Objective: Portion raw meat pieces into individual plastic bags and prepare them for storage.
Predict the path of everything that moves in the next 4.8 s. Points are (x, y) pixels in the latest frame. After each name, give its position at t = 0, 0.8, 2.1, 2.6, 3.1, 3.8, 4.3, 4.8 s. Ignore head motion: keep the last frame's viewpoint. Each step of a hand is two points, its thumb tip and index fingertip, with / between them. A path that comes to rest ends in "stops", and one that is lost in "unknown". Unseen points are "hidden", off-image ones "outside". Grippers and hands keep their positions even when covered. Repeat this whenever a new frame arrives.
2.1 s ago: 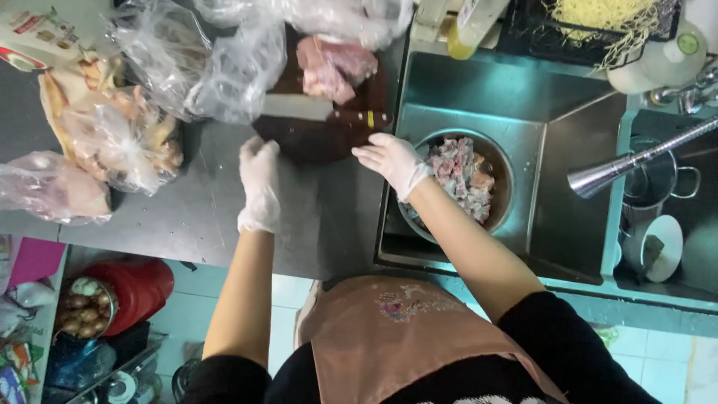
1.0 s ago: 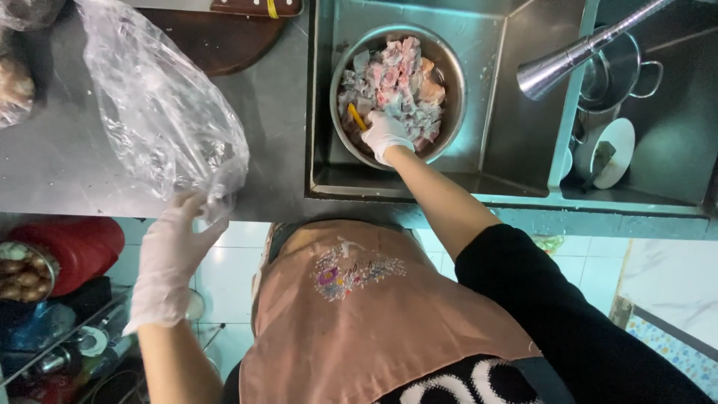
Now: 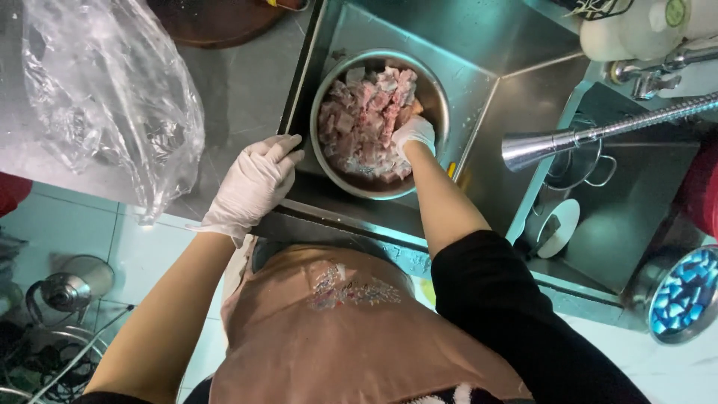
raw chicken breast: (413, 110) (420, 156) (421, 130) (450, 154) (472, 150) (473, 163) (483, 157) (466, 178)
left hand: (289, 168)/(301, 157) (293, 168)/(296, 166) (439, 136)/(427, 132) (449, 115)/(432, 140) (492, 163)/(477, 144) (462, 125)/(454, 144) (495, 173)/(465, 170) (504, 149)/(466, 118)
right hand: (390, 134)/(399, 119) (426, 157)/(426, 166) (662, 97)/(685, 87) (636, 127)/(668, 102) (473, 144)/(487, 128) (484, 146)/(490, 147) (504, 140)/(490, 140) (472, 163)/(484, 152)

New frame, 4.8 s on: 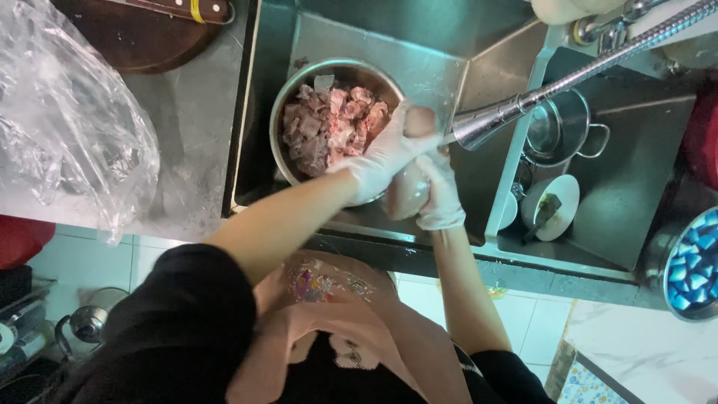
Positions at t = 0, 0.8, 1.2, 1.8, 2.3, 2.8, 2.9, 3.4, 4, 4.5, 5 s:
raw chicken breast: (411, 168) (423, 165) (424, 172) (439, 149) (443, 122) (415, 141) (395, 136) (407, 130) (429, 144) (368, 102) (303, 90)
left hand: (440, 134)/(409, 108) (424, 118)/(414, 122) (359, 136)/(359, 142) (409, 182)/(405, 180) (406, 175)/(404, 171) (426, 122)/(413, 110) (422, 113)/(413, 106) (411, 124)/(417, 131) (456, 154)/(448, 153) (377, 115)/(370, 100) (335, 118)/(312, 81)
right hand: (409, 152)/(426, 140) (426, 161)/(438, 152) (432, 161)/(446, 148) (458, 132)/(461, 130) (445, 127)/(447, 127) (406, 139)/(434, 117) (414, 154)/(422, 136) (425, 136)/(434, 128) (618, 24)/(605, 20) (678, 38)/(665, 20) (477, 150)/(475, 150)

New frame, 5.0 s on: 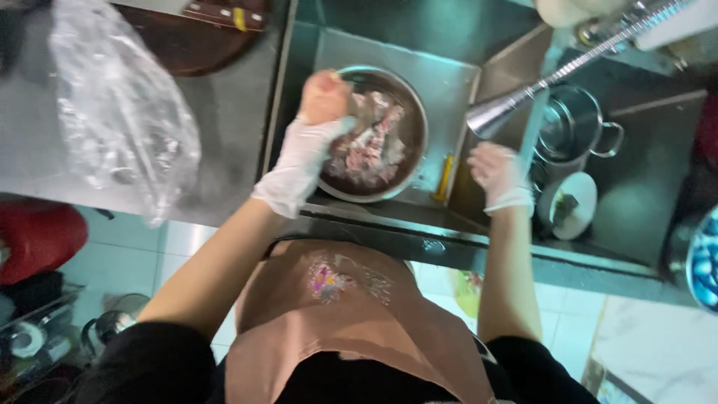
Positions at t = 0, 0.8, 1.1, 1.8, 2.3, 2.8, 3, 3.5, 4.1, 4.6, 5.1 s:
large clear plastic bag: (126, 110) (126, 110) (126, 110) (114, 124) outside outside stops
raw chicken breast: (325, 99) (373, 180) (378, 160) (342, 156) (312, 148) (292, 135) (300, 134) (299, 115) (319, 125) (251, 120) (308, 118)
left hand: (354, 123)/(333, 90) (365, 179)/(360, 159) (312, 160)/(312, 133) (104, 173)/(60, 148) outside outside outside outside outside outside outside
right hand: (488, 152)/(486, 152) (380, 130)/(346, 135) (386, 138)/(358, 144) (342, 136)/(351, 153) (311, 129)/(308, 140) (292, 111)/(294, 133) (307, 105)/(314, 128) (302, 82)/(317, 103) (333, 103)/(315, 131) (248, 93)/(260, 100) (326, 93)/(318, 110)

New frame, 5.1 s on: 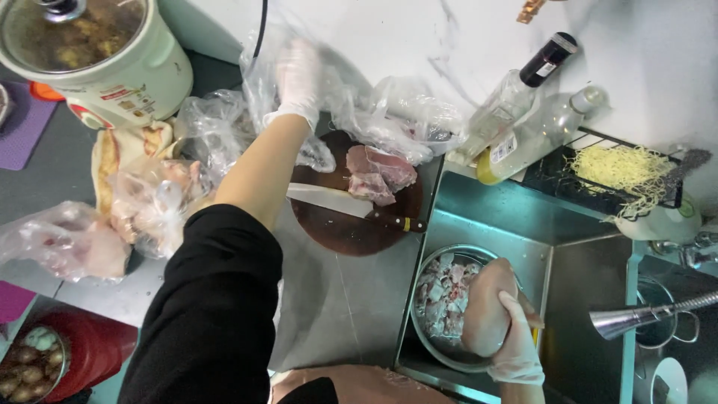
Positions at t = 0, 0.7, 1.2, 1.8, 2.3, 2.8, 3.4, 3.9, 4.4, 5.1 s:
raw chicken breast: (488, 306) (481, 298) (480, 308) (487, 309) (484, 326) (445, 308) (347, 274) (328, 223) (337, 209) (340, 217)
kitchen knife with wooden handle: (359, 208) (359, 208) (359, 208) (359, 208) (359, 208) (359, 208) (359, 208) (377, 213) (468, 251) (387, 233)
small clear plastic bag: hidden (338, 48) (325, 41) (358, 85) (363, 98) (320, 286) stops
crumpled clear plastic bag: (280, 95) (298, 127) (335, 151) stops
left hand: (295, 65)/(298, 76) (309, 49)/(306, 44) (294, 48)/(289, 40) (333, 80)/(338, 73) (299, 92)/(292, 92) (341, 338)/(347, 315) (361, 291)/(345, 257) (325, 209)/(321, 201) (327, 199)/(316, 204) (344, 191)/(340, 192)
right hand: (511, 292)/(493, 299) (499, 285)/(485, 290) (505, 294)/(480, 298) (512, 296)/(498, 295) (504, 310)/(475, 316) (457, 303)/(446, 295) (339, 278)/(339, 262) (387, 234)/(392, 216) (470, 299)/(476, 308) (402, 283)/(406, 290)

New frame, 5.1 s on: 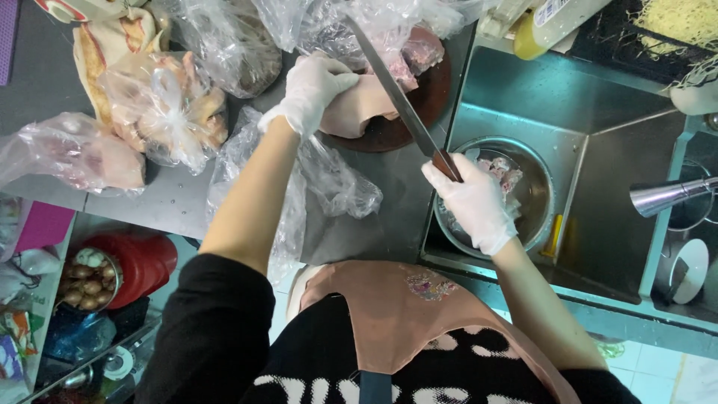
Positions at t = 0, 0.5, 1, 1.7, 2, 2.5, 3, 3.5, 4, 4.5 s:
raw chicken breast: (353, 104) (357, 104) (357, 104) (343, 98) (342, 88) (335, 83) (337, 87) (340, 87) (344, 105) (349, 120)
kitchen knife with wooden handle: (409, 112) (467, 128) (535, 137) (376, 126) (362, 112) (375, 124) (363, 111) (363, 113) (348, 93) (465, 174)
left hand: (356, 76)/(351, 78) (352, 74)/(349, 80) (451, 157)/(453, 114) (353, 135)/(346, 102) (349, 136)/(345, 106) (349, 131)/(346, 104) (350, 129)/(346, 102) (346, 124)/(340, 100) (347, 132)/(339, 108) (331, 134)/(338, 97)
right hand: (428, 167)/(432, 176) (472, 182)/(470, 189) (509, 201)/(506, 204) (400, 173)/(411, 175) (384, 162)/(401, 168) (401, 172)/(423, 175) (393, 158)/(416, 164) (389, 161)/(413, 163) (379, 147)/(401, 152) (485, 223)/(492, 234)

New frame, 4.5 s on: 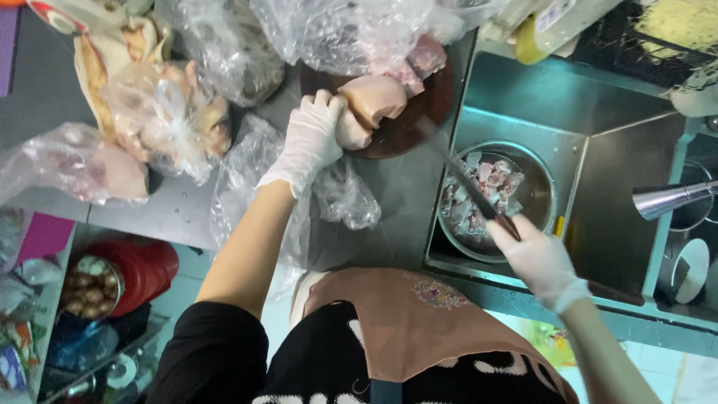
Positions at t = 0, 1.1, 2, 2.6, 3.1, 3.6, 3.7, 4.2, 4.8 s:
raw chicken breast: (351, 127) (333, 151) (367, 200) (368, 214) (279, 149) (249, 110) stops
kitchen knife with wooden handle: (469, 182) (433, 74) stops
small clear plastic bag: (346, 195) (355, 215) (364, 202) (373, 193) (253, 124) (222, 72) stops
crumpled clear plastic bag: (342, 34) (342, 34) (342, 34) (342, 34) (342, 34) (352, 11) (354, 16) (308, 6) outside
left hand: (333, 141)/(339, 104) (350, 164)/(332, 130) (325, 183)/(325, 142) (317, 153)/(311, 138) (173, 83)/(164, 49) (346, 52)/outside (367, 26)/outside (325, 12)/(317, 23) outside
right hand: (489, 228)/(495, 239) (364, 185)/(367, 156) (383, 224)/(364, 205) (471, 156)/(467, 150) (395, 130)/(385, 113) (398, 101)/(389, 91) (408, 91)/(400, 83) (419, 106)/(404, 97) (427, 96)/(409, 88)

